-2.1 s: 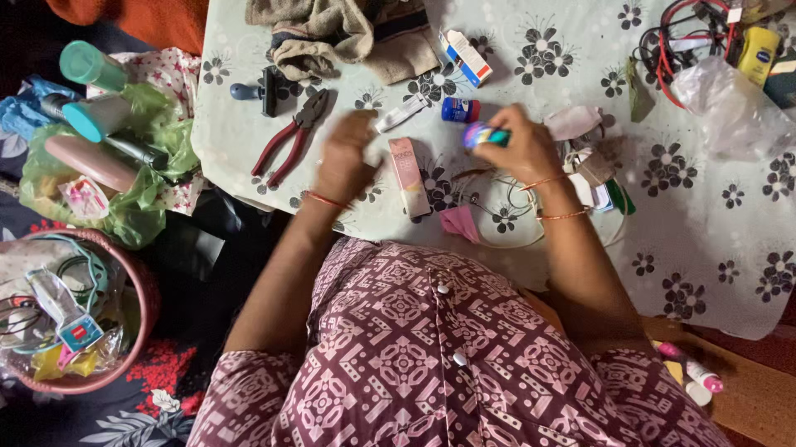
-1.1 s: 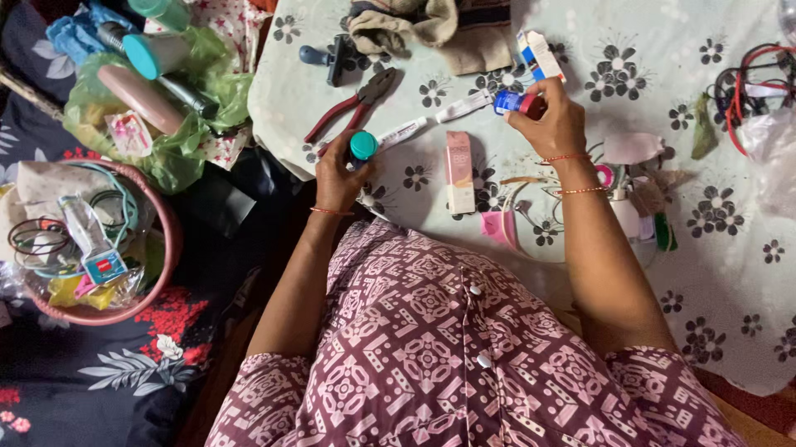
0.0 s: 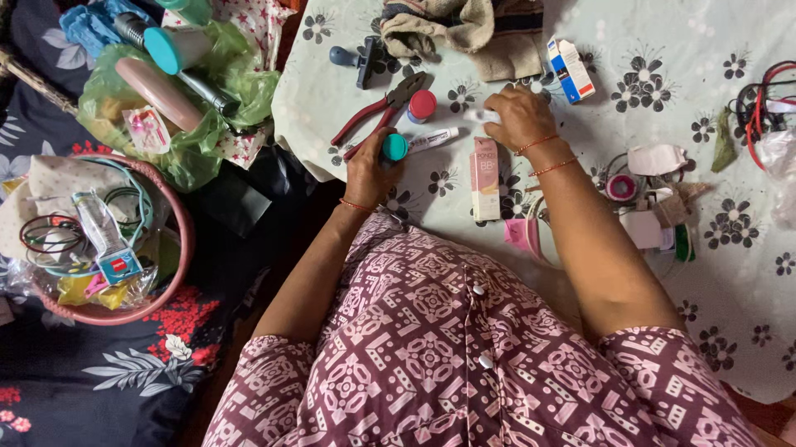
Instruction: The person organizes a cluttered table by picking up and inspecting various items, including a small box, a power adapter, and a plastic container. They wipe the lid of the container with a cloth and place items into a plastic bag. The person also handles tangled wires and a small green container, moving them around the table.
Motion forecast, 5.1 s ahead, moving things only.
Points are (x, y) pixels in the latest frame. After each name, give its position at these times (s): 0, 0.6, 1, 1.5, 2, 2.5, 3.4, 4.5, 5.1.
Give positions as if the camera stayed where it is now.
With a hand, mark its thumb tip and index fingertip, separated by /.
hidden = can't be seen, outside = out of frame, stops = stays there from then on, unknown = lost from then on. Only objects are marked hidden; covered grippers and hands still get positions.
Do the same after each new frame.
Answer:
small blue jar with teal lid: (393, 149) (387, 147) (414, 125) stops
white ointment tube: (483, 115) (456, 149) (463, 125) stops
pink ring-shaped hair band: (621, 187) (621, 187) (621, 187) (619, 175) (523, 197) (482, 166) (350, 65) (390, 93) (390, 93)
small brownish packet: (672, 209) (672, 209) (672, 209) (672, 209) (672, 209) (672, 209) (688, 205) hidden outside
left hand: (401, 160)/(391, 128) (392, 162)/(379, 121) (376, 156)/(379, 127) (452, 151)/(468, 144) (517, 197)/(522, 174) (480, 161)/(491, 152) (354, 65)/(345, 36) (566, 165)/(579, 159) (576, 192)/(590, 186)
right hand: (491, 125)/(489, 111) (460, 149)/(463, 130) (537, 144)/(538, 132) (612, 182)/(619, 180) (531, 196)/(528, 188) (577, 182)/(579, 164) (689, 207)/(694, 202) (722, 439)/(721, 435) outside

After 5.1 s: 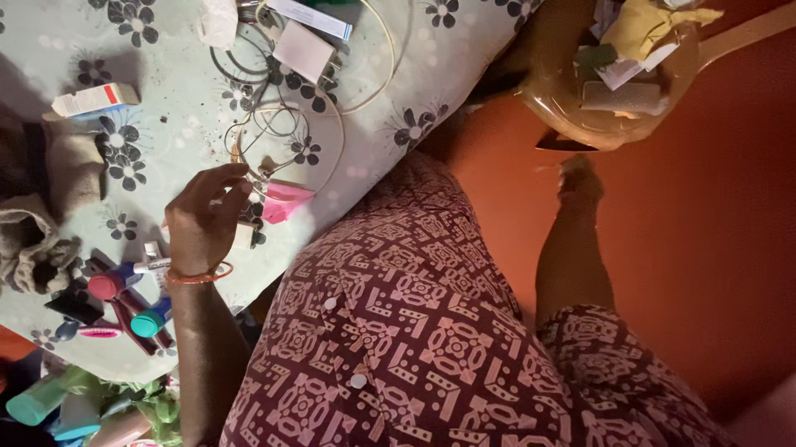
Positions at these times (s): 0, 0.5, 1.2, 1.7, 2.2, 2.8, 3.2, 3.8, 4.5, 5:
white power adapter with cable: (303, 51) (303, 51) (303, 51) (303, 51) (337, 13) outside (306, 158) (262, 193) (192, 294) (187, 368)
slim white and blue box: (308, 16) (308, 16) (308, 16) hidden hidden outside (210, 162) (204, 155) outside outside
left hand: (246, 184)/(241, 166) (260, 186)/(257, 170) (316, 229)/(326, 218) (339, 234)/(345, 230) (323, 214)/(321, 207) (311, 211)/(304, 198) (300, 171)/(294, 147) (246, 200)/(265, 171) (199, 316)/(167, 272) (211, 363)/(192, 322)
right hand: (665, 95)/(661, 95) (667, 70)/(660, 72) outside unknown

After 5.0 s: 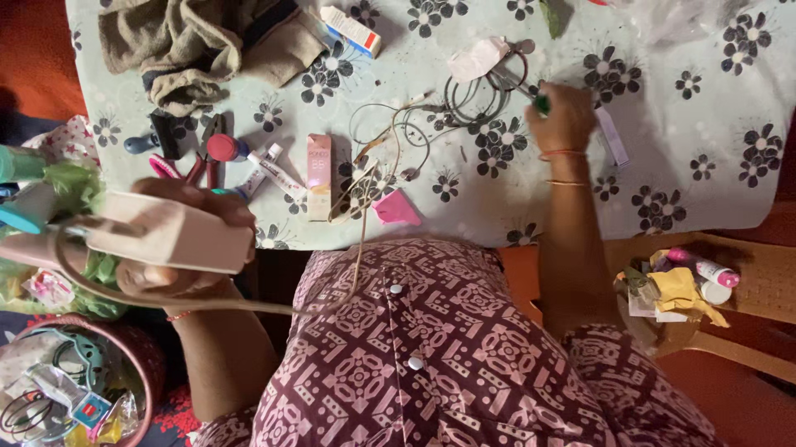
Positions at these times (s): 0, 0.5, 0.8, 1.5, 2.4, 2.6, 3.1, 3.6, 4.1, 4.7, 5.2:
white power adapter with cable: (172, 233) (310, 185) (356, 202) (343, 120) (369, 156) (391, 230) (385, 182) (336, 103) (376, 182) (377, 217) (340, 231)
green-handled screwdriver: (540, 102) (549, 135) stops
left hand: (198, 249)/(209, 198) (327, 201)/(302, 155) (358, 214)/(362, 176) (351, 155)/(307, 104) (372, 187)/(368, 130) (358, 243)/(389, 188) (378, 210)/(382, 152) (349, 166)/(311, 105) (376, 208)/(386, 160) (383, 241)/(380, 201) (338, 258)/(341, 225)
right hand: (533, 105)/(542, 98) (492, 116)/(500, 90) (390, 179)/(368, 153) (387, 166)/(397, 177) (408, 144)/(413, 126) (386, 154)/(385, 148) (426, 163)/(433, 138) (399, 161)/(408, 156) (383, 211)/(390, 132) (386, 235)/(360, 195) (356, 245)/(329, 211)

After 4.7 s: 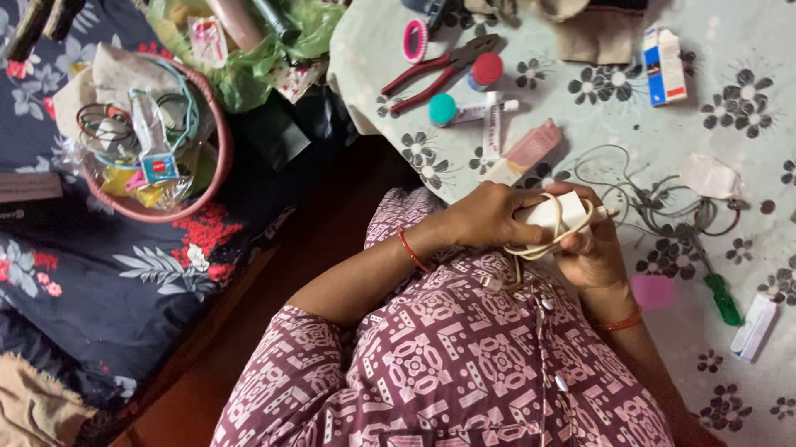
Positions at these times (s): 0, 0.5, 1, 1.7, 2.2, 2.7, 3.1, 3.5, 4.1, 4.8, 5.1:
white power adapter with cable: (555, 217) (525, 200) (502, 200) (503, 218) (504, 229) (499, 235) (502, 241) (499, 242) (500, 245) (487, 204) (460, 182)
left hand: (542, 239)/(555, 205) (501, 218)/(514, 194) (480, 188)/(485, 202) (491, 195)/(499, 193) (496, 203)/(500, 203) (486, 212)/(496, 205) (493, 213)/(490, 201) (484, 221)/(486, 210) (482, 221)/(483, 204) (475, 256)/(501, 171) (459, 220)/(471, 152)
right hand: (566, 240)/(557, 188) (535, 224)/(522, 176) (509, 223)/(495, 170) (508, 249)/(509, 188) (509, 269)/(508, 196) (512, 281)/(505, 206) (515, 289)/(509, 213) (511, 292)/(507, 224) (516, 290)/(510, 229) (515, 192)/(491, 183) (481, 158)/(462, 145)

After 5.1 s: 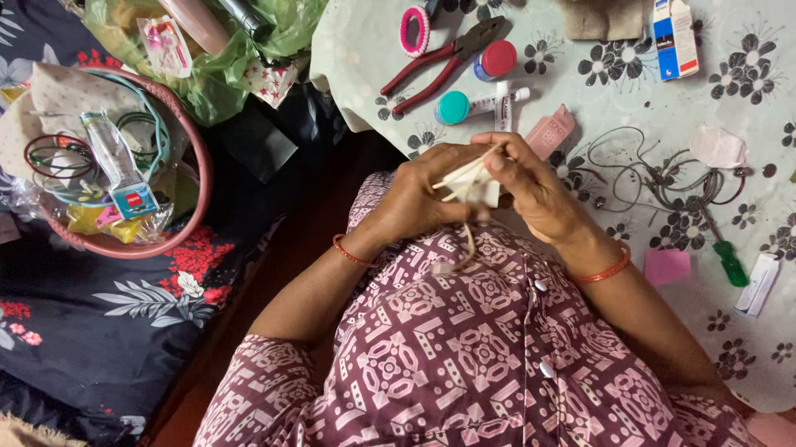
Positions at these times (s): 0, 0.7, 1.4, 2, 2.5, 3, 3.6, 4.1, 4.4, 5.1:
white power adapter with cable: (474, 183) (349, 55) outside outside stops
green-handled screwdriver: (724, 250) (724, 250) (724, 250) (724, 250) (724, 250) (716, 231) (727, 250) stops
dark bangle: (724, 185) (724, 185) (724, 185) (724, 185) (724, 185) (724, 185) (705, 181) (670, 184) stops
left hand: (477, 221)/(483, 149) outside outside outside (429, 70)/(440, 32) (478, 104)/(493, 82) (504, 115)/(520, 100) (524, 123)/(534, 112) (515, 124)/(528, 112) (456, 127)/(458, 114)
right hand: (500, 159)/(472, 143) (521, 156)/(494, 155) (513, 173)/(498, 172) (628, 207)/(643, 187) (638, 204)/(647, 193) (703, 236)/(709, 237) (691, 176)/(708, 174) (732, 171)/(747, 163) (735, 154)/(745, 155) (778, 156)/(780, 157)

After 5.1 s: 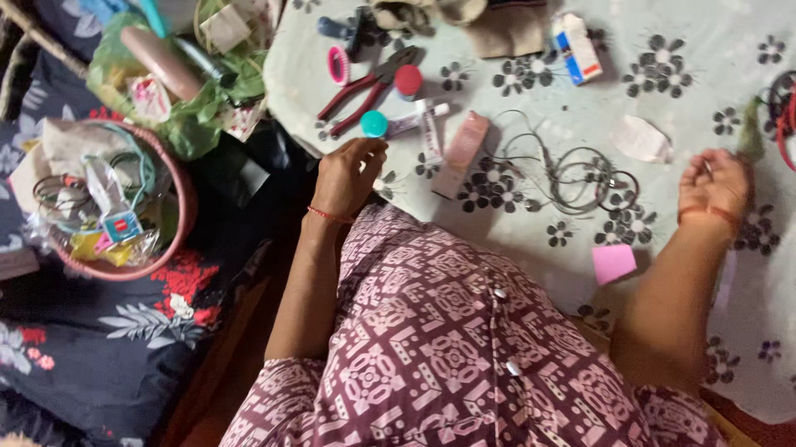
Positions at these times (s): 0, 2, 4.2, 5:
green plastic container with lid: (106, 6) outside (597, 265) (602, 253)
left hand: (380, 157)/(381, 145) outside (536, 257)/(565, 231) (567, 266)/(549, 211)
right hand: (724, 149)/(727, 149) (648, 199)/(654, 195) (515, 261)/(556, 212) (534, 250)/(568, 215)

